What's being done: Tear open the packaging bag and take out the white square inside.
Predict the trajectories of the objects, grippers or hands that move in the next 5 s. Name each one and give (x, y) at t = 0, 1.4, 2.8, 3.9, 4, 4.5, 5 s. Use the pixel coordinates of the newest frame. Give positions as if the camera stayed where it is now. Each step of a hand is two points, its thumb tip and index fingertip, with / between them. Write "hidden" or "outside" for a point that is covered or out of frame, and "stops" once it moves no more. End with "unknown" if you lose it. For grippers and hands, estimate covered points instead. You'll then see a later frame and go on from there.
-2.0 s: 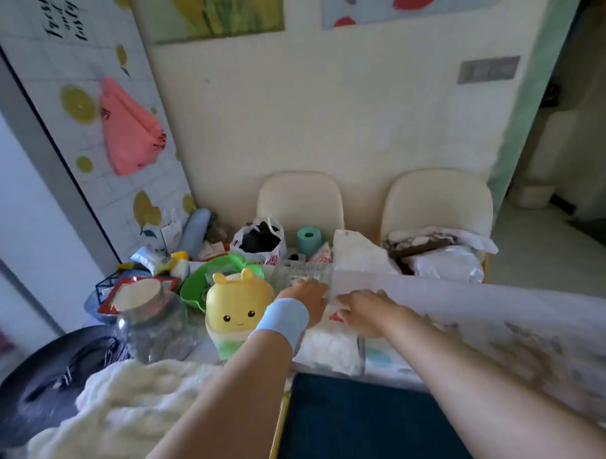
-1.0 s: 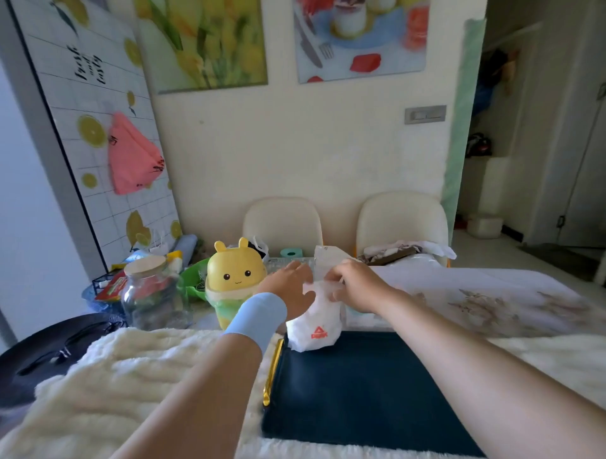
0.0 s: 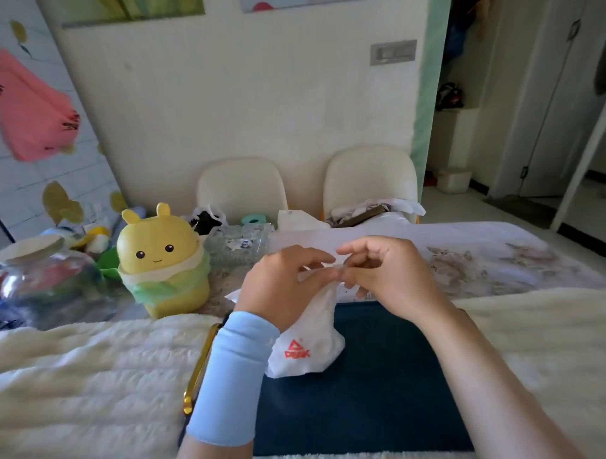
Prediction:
translucent white packaging bag with red logo: (305, 333) (315, 331) (336, 325) (313, 311) (321, 299) (312, 294) (319, 304)
left hand: (342, 271)/(335, 263) (327, 270)/(326, 274) (306, 278)/(306, 282) (326, 299)/(308, 252) (330, 317)/(319, 251) (313, 311)/(309, 242) (312, 331)/(324, 253)
right hand: (337, 274)/(337, 254) (354, 270)/(352, 276) (356, 274)/(351, 283) (332, 281)/(330, 285) (341, 272)/(344, 283) (355, 284)/(329, 285) (327, 300)/(336, 292)

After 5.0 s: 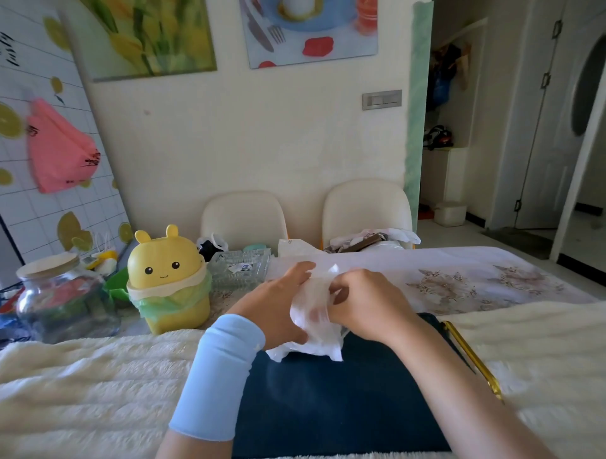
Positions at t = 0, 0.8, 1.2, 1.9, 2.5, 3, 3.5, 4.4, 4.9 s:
translucent white packaging bag with red logo: (311, 312) (308, 318) (283, 319) (289, 332) (264, 324) (261, 333) (273, 323) (282, 339) (282, 339)
small bunch of white cotton squares: hidden (361, 351) (360, 358) (381, 395) stops
large bunch of white cotton squares: hidden hidden hidden hidden hidden hidden (339, 343) (414, 347) (424, 359)
left hand: (304, 338)/(315, 265) (311, 333)/(310, 286) (282, 308)/(279, 279) (300, 308)/(299, 280) (284, 361)/(279, 279) (273, 371)/(278, 284) (257, 358)/(264, 285) (422, 362)/(404, 329) (420, 368)/(398, 307)
right hand: (318, 308)/(326, 301) (363, 299)/(358, 290) (329, 311)/(323, 300) (321, 308)/(331, 323) (283, 332)/(279, 306) (274, 322)/(278, 317) (357, 351)/(353, 338) (399, 340)/(395, 318) (406, 337)/(394, 305)

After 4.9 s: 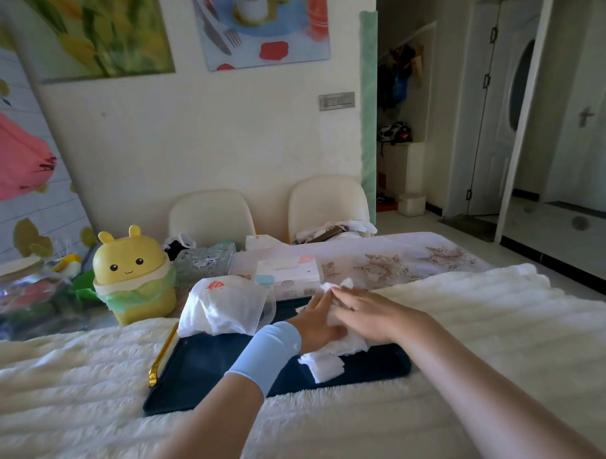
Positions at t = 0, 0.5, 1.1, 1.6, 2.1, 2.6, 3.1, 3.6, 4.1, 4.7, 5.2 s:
translucent white packaging bag with red logo: (225, 307) (225, 307) (222, 316) (217, 311) (222, 299) (237, 307) (229, 320) (237, 307) (225, 304) (237, 304) (230, 299)
large bunch of white cotton squares: (341, 317) (320, 328) (332, 307) stops
left hand: (347, 328)/(333, 283) (285, 274)/(281, 238) (237, 282)/(228, 264) (210, 274)/(218, 283) (228, 261)/(232, 258) (237, 279)/(241, 269) (232, 282)/(232, 291) (222, 279)/(230, 276) (235, 280)/(232, 270) (238, 273)/(236, 264) (223, 266)/(226, 275)
right hand: (332, 304)/(328, 281) (300, 286)/(299, 263) (251, 302)/(235, 279) (249, 286)/(263, 301) (239, 262)/(239, 242) (239, 272)/(247, 263) (242, 278)/(245, 280) (252, 269)/(251, 266) (248, 268)/(246, 275) (248, 267)/(266, 270) (232, 275)/(256, 245)

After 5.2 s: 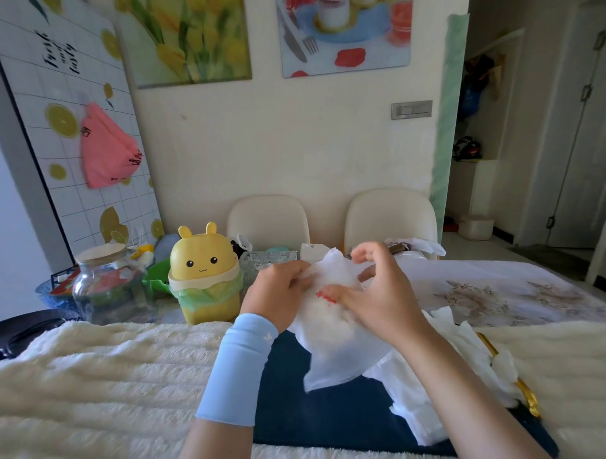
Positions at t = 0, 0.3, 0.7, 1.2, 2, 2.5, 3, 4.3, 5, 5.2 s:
translucent white packaging bag with red logo: (333, 324) (322, 325) (333, 320) (321, 332) (299, 339) (298, 354) (301, 327) (316, 325) (325, 317) (332, 305)
stack of white cotton squares: hidden hidden hidden hidden hidden hidden (354, 339) (340, 407) stops
left hand: (306, 277)/(311, 289) (311, 287)/(309, 283) (323, 307)/(310, 293) (303, 295)/(298, 285) (275, 300)/(281, 302) (319, 314)/(323, 306) (293, 357)/(289, 300) (312, 309)/(310, 272) (322, 283)/(311, 246) (322, 281)/(312, 267)
right hand: (320, 290)/(348, 258) (321, 309)/(323, 293) (333, 299)/(347, 294) (334, 297)/(328, 280) (313, 332)/(312, 317) (333, 337)/(321, 345) (363, 357)/(340, 330) (328, 312)/(326, 268) (325, 293)/(337, 294) (346, 273)/(353, 285)

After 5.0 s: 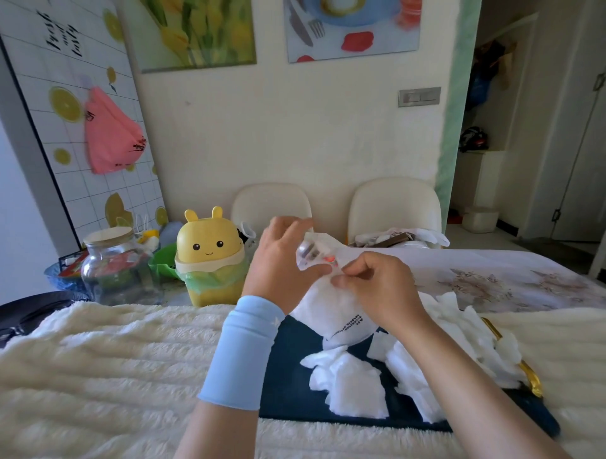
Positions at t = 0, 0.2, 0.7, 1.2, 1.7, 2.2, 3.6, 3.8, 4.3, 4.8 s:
translucent white packaging bag with red logo: (331, 298) (338, 287) (332, 286) (332, 295) (315, 316) (297, 325) (299, 326) (280, 315) (280, 315) (288, 334)
wad of white cotton squares: hidden hidden hidden hidden hidden hidden (345, 315) (372, 346) (357, 342) (357, 347)
left hand: (328, 266)/(318, 229) (329, 263)/(319, 249) (314, 267)/(314, 269) (330, 282)/(321, 278) (290, 288)/(291, 278) (292, 297)/(292, 314) (318, 351)/(313, 279) (361, 322)/(367, 312) (339, 299)/(331, 266) (278, 321)/(269, 318)
right hand: (331, 276)/(343, 277) (353, 256)/(359, 268) (334, 276)/(344, 262) (340, 266)/(350, 285) (340, 285)/(337, 286) (314, 326)/(320, 310) (369, 319)/(353, 293) (412, 345)/(357, 323) (372, 331)/(364, 314) (339, 346)/(328, 327)

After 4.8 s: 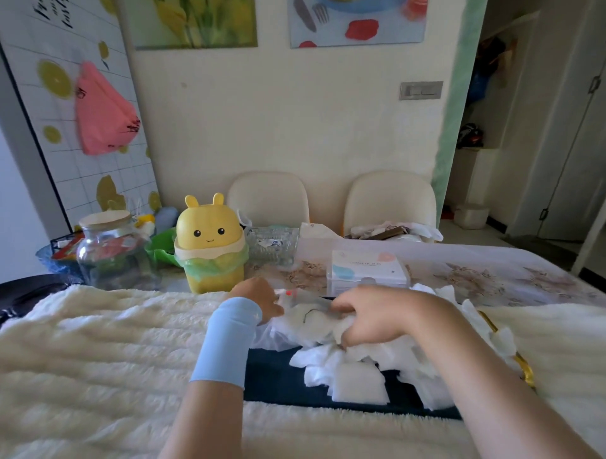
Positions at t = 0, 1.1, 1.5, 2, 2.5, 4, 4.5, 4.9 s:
translucent white packaging bag with red logo: (289, 322) (321, 262) (313, 254) (315, 247) (317, 233) (289, 266) (302, 255) (282, 235)
left hand: (279, 309)/(269, 306) (291, 233)/(284, 231) (299, 235)/(279, 226) (286, 224)/(273, 233) (296, 232)/(282, 223) (259, 226)/(260, 227) (261, 285)/(268, 272) (251, 263)/(250, 244)
right hand: (343, 335)/(331, 316) (345, 243)/(344, 231) (340, 210)/(344, 226) (328, 230)/(352, 214) (343, 242)/(348, 229) (277, 214)/(285, 180) (311, 186)/(309, 195) (311, 212)/(342, 193)

